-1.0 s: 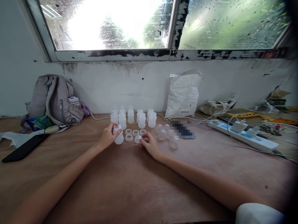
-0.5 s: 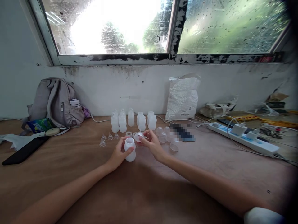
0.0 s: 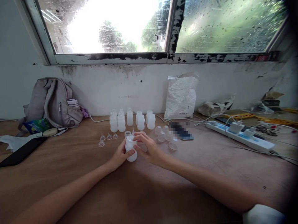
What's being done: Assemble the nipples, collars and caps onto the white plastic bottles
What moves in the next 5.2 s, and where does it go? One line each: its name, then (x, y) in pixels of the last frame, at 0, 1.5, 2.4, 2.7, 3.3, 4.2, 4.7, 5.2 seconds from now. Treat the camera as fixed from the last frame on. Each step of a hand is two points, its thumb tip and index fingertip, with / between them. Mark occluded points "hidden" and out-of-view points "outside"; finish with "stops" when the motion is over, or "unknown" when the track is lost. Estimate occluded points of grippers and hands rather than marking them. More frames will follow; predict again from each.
white plastic bottle: (131, 151) (126, 157) (128, 160) (128, 160) (129, 163) (131, 161) (135, 139) (137, 145)
collar with fitted nipple: (133, 138) (135, 141) (140, 148) (139, 148) (142, 154) (138, 145) (136, 131) (138, 132)
left hand: (135, 151)/(134, 138) (130, 156)/(136, 155) (134, 160)/(138, 160) (135, 160)/(139, 160) (136, 165)/(140, 164) (135, 158)/(141, 158) (141, 145)/(140, 140) (144, 147)/(142, 143)
right hand: (136, 147)/(133, 143) (140, 147)/(134, 136) (142, 144)/(148, 149) (144, 154)/(135, 143) (141, 152)/(145, 154) (139, 154)/(130, 147) (130, 132)/(130, 131) (131, 132)/(133, 131)

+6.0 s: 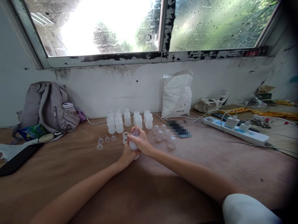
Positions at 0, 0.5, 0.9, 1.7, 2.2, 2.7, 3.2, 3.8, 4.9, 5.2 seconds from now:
white plastic bottle: (134, 148) (135, 148) (139, 145) (142, 146) (142, 146) (141, 147) (141, 146) (141, 159) (134, 154) (135, 154)
collar with fitted nipple: (135, 135) (135, 135) (139, 135) (141, 138) (141, 136) (141, 139) (142, 139) (153, 157) (146, 156) (146, 156)
clear dome cap: (171, 143) (171, 143) (169, 139) (148, 122) (141, 131) (141, 135) (142, 136) (158, 157) (151, 157) (151, 156)
left hand: (143, 149)/(137, 137) (143, 149)/(139, 137) (145, 148)/(142, 140) (148, 152)/(145, 140) (148, 152)/(145, 141) (147, 153)/(145, 139) (147, 153)/(146, 141) (145, 166)/(143, 154) (134, 145)/(133, 147) (133, 145)/(132, 148)
right hand: (128, 136)/(132, 133) (127, 136)/(130, 134) (162, 136)/(161, 132) (145, 128)/(147, 115) (140, 137)/(139, 126) (140, 143)/(139, 128) (138, 144)/(140, 129) (151, 146)/(153, 151) (146, 162)/(143, 150) (144, 163)/(144, 151)

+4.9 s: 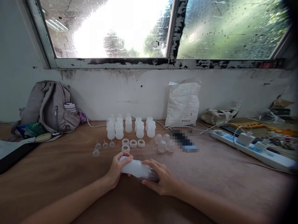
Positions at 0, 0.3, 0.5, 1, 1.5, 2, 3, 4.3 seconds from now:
white plastic bottle: (132, 167) (133, 167) (132, 169) (133, 175) (131, 161) (136, 169) (132, 127) (127, 131)
collar with fitted nipple: (145, 172) (146, 171) (146, 173) (149, 176) (144, 161) (148, 159) (136, 117) (128, 120)
clear dome cap: (152, 174) (151, 172) (152, 175) (154, 176) (149, 161) (152, 157) (137, 114) (128, 116)
left hand: (133, 157)/(131, 159) (132, 156)/(130, 160) (132, 159)/(129, 163) (130, 174)/(130, 171) (127, 151)/(128, 155) (139, 185)/(140, 158) (136, 171)/(136, 156) (119, 170)/(124, 169)
right hand: (145, 179)/(142, 164) (143, 180)/(144, 164) (143, 183)/(144, 166) (146, 185)/(145, 173) (144, 167)/(145, 158) (151, 154)/(150, 158) (127, 131)/(133, 125) (129, 157)/(128, 154)

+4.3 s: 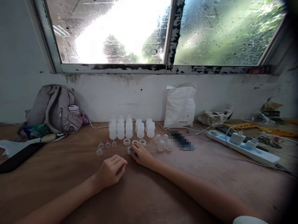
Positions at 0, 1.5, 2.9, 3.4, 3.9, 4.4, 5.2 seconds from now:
white collar ring: (130, 151) (138, 145) (137, 146) (135, 145) stops
clear silicone nipple: (99, 151) (133, 144) (137, 144) (135, 144) stops
left hand: (123, 165)/(127, 164) (139, 150)/(137, 144) (137, 143)/(137, 143) (134, 142)/(134, 143) (135, 143)/(134, 141) (134, 145)/(134, 141) (136, 147)/(134, 144)
right hand: (131, 154)/(130, 152) (136, 149)/(136, 141) (137, 139)/(137, 141) (135, 145)/(134, 143) (136, 145)/(134, 141) (137, 144)/(136, 141) (138, 146)/(137, 143)

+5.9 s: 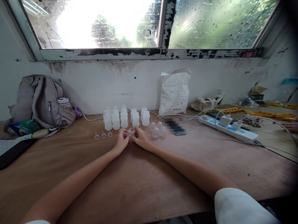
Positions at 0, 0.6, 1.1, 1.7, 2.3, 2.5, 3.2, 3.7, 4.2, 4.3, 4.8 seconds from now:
right hand: (133, 136)/(131, 132) (133, 133)/(132, 133) (133, 133)/(132, 133) (133, 134)/(132, 132) (134, 136)/(131, 132) (133, 136)/(131, 133) (131, 134)/(129, 132) (131, 140)/(128, 134) (131, 136)/(129, 132) (133, 127)/(131, 125) (131, 107)/(132, 106)

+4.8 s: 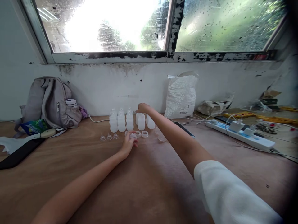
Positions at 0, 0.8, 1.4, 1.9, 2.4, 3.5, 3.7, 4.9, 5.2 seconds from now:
white collar ring: (133, 136) (132, 134) (138, 134) (140, 137) stops
clear silicone nipple: (133, 135) (132, 133) (139, 130) (141, 133) stops
white plastic bottle: (140, 116) (144, 119) (140, 144) stops
left hand: (136, 139)/(136, 133) (134, 133)/(130, 128) (142, 135)/(141, 128) (144, 141)/(142, 131) (141, 140)/(139, 131) (134, 136)/(136, 133) (138, 139)/(137, 133) (142, 141)/(138, 132) (139, 138)/(137, 132)
right hand: (137, 109)/(138, 108) (144, 110)/(146, 108) (136, 154)/(136, 147) stops

